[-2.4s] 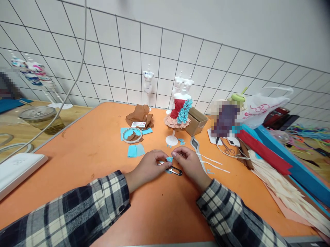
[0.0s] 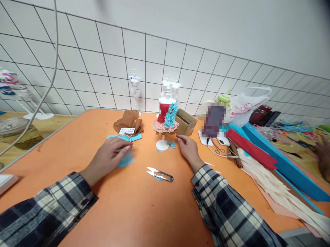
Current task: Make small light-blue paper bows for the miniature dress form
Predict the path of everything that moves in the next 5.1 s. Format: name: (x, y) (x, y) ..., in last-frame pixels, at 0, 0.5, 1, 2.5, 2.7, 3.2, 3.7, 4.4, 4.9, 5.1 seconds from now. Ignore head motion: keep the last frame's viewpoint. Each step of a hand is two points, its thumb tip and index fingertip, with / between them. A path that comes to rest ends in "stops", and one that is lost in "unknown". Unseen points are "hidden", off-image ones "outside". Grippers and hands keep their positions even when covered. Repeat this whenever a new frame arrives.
black-handled thread snips: (160, 174) (160, 174) (160, 174) (160, 174) (160, 174) (155, 165) (159, 150) (163, 157) (173, 147) (172, 147)
light-blue paper sheet: (126, 160) (126, 160) (125, 165) (129, 161) (128, 162) (128, 159) (128, 159) (146, 163) (160, 159) (158, 160)
tiny light-blue paper scrap: (158, 179) (158, 179) hidden (156, 152) stops
left hand: (130, 147)/(132, 146) (120, 155)/(122, 144) (130, 159)/(126, 160) (132, 155)/(129, 157) (132, 155)/(129, 157) (131, 152)/(128, 154) (131, 153)/(128, 155) (147, 155)/(146, 156) (157, 163)/(154, 166) (153, 161)/(157, 160)
right hand: (179, 139)/(176, 136) (152, 178)/(147, 174) (158, 171)/(151, 170) (159, 150)/(159, 151) (161, 155)/(165, 155) (161, 170)/(167, 167) (168, 152)/(168, 151) (161, 157)/(161, 150) (170, 148)/(167, 147) (170, 149)/(166, 148)

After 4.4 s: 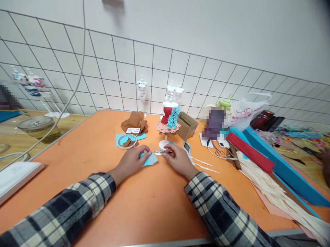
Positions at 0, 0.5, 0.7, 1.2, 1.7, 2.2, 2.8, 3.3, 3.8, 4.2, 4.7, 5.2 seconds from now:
black-handled thread snips: (165, 152) (173, 144) (172, 145) (169, 147) (169, 148) (168, 149) (165, 154) (160, 155) stops
light-blue paper sheet: (149, 159) (162, 156) (160, 157) (159, 158) (157, 153) (145, 147) (147, 149) (151, 152) (153, 152) stops
left hand: (150, 153)/(149, 154) (159, 160)/(156, 163) (155, 158)/(159, 157) (163, 159)/(160, 168) (158, 155)/(158, 154) (148, 146)/(149, 146) (151, 152)/(147, 153) (156, 158)/(156, 154) (157, 158)/(159, 151) (157, 152)/(161, 153) (156, 153)/(157, 147) (155, 151)/(154, 146)
right hand: (163, 154)/(163, 148) (171, 147)/(168, 146) (171, 148)/(168, 147) (169, 150)/(165, 150) (172, 153)/(166, 149) (174, 153)/(168, 149) (168, 162)/(159, 159) (162, 157)/(160, 167) stops

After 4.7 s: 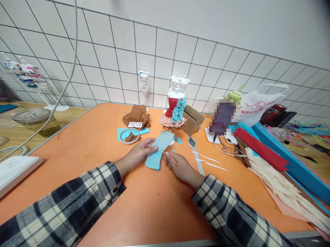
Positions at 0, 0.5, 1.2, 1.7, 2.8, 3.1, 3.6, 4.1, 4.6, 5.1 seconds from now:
black-handled thread snips: (165, 153) (165, 153) (166, 152) (165, 153) (165, 157) stops
light-blue paper sheet: (159, 149) (158, 148) (154, 157) (155, 160) (155, 164) (154, 165) (156, 163) (156, 161) (157, 162) (157, 163)
left hand: (160, 148)/(161, 143) (159, 146)/(158, 141) (161, 148)/(160, 140) (162, 155)/(163, 145) (163, 159)/(164, 152) (164, 160)/(165, 158) (165, 158)/(164, 156) (165, 157)/(164, 159) stops

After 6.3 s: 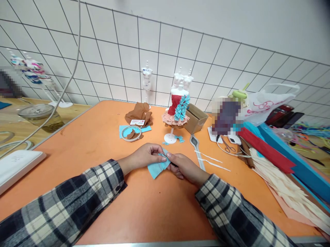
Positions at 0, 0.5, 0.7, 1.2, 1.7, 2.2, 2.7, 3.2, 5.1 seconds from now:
black-handled thread snips: (169, 159) (169, 157) (168, 156) (168, 150) (170, 148) (168, 150) (168, 151) (168, 153) (166, 155)
left hand: (168, 161)/(162, 158) (167, 156)/(164, 158) (168, 156)/(164, 159) (167, 154)/(167, 150) (165, 155)/(168, 144) (169, 152)/(168, 149) stops
right hand: (168, 152)/(169, 167) (169, 150)/(170, 165) (168, 150)/(170, 164) (168, 150)/(170, 161) (171, 147)/(170, 155) (171, 149)/(170, 160) (169, 150)/(173, 161) (169, 150)/(175, 161) (167, 155)/(173, 165)

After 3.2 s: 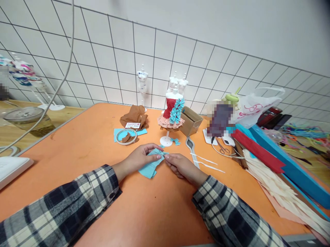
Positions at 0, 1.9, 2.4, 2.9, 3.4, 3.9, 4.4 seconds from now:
black-handled thread snips: (164, 156) (162, 159) (163, 158) (149, 157) (137, 157) (143, 157) (143, 157)
light-blue paper sheet: (152, 163) hidden (153, 171) (140, 153) (129, 158) (126, 161) (129, 159)
pale blue paper piece: hidden hidden hidden hidden hidden (139, 153) (154, 160)
right hand: (165, 153)/(170, 164) (163, 158)/(168, 169) (163, 157)/(171, 168) (170, 150)/(171, 151) (143, 159)/(138, 154) (152, 159)/(145, 156) (159, 168)/(155, 160)

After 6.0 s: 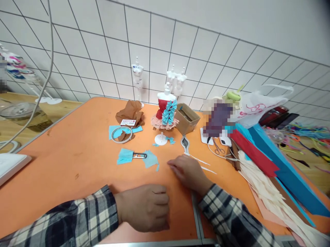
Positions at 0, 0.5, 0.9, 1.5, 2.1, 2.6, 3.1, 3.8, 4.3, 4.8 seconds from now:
thin white tape strip: (207, 169) (207, 169) (207, 169) (207, 169) (205, 163) (207, 162) (205, 164) (205, 167) (209, 171) (197, 168)
left hand: (170, 228)/(158, 223) (158, 217)/(150, 217) (157, 212)/(149, 209) (196, 181)/(195, 177) (208, 174)/(203, 164) (204, 163)/(204, 165) (201, 159)/(202, 161) (204, 177)/(196, 168) (195, 173)/(183, 158) (180, 180)/(174, 166)
right hand: (172, 168)/(169, 166) (158, 147)/(157, 148) (159, 146)/(151, 140) (214, 169)/(212, 166) (211, 164)/(212, 166) (210, 163)/(207, 163) unknown

